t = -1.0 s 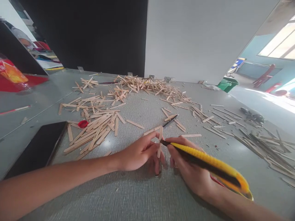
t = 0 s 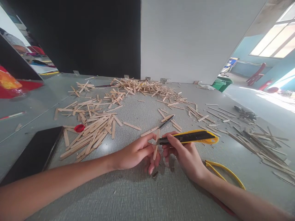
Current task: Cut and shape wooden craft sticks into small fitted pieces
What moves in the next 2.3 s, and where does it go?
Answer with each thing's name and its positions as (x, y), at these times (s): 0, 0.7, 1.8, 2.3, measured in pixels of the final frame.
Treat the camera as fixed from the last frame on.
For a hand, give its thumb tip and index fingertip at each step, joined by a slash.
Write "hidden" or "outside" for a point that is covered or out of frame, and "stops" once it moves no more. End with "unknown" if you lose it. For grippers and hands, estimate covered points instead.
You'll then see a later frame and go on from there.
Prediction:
yellow utility knife: (189, 138) (202, 144) (196, 165) (195, 164)
short wooden craft stick: (156, 145) (158, 136) (160, 144) (161, 142)
left hand: (161, 146)/(159, 149) (153, 136)/(158, 144) (156, 143)/(161, 147) (159, 142)/(157, 142)
right hand: (168, 133)/(164, 142) (177, 132)/(170, 134) (168, 144)/(164, 142) (168, 142)/(164, 138)

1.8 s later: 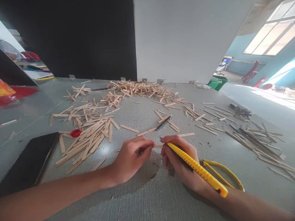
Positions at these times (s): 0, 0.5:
left hand: (153, 145)/(159, 149) (156, 144)/(154, 144)

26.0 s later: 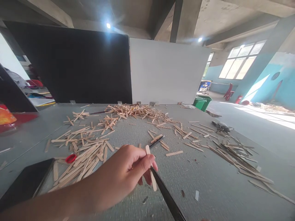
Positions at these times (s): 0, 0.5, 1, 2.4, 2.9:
yellow utility knife: hidden (137, 174) (137, 174) (170, 186) (170, 180)
scissors with red and yellow handles: hidden hidden (186, 192) (193, 159) (193, 159)
short wooden craft stick: (151, 168) (145, 172) (150, 145) (148, 165) (148, 170)
left hand: (157, 157)/(154, 179) (152, 163)/(148, 184) (151, 146)/(152, 153) (152, 169)/(156, 164) (154, 174)/(156, 174)

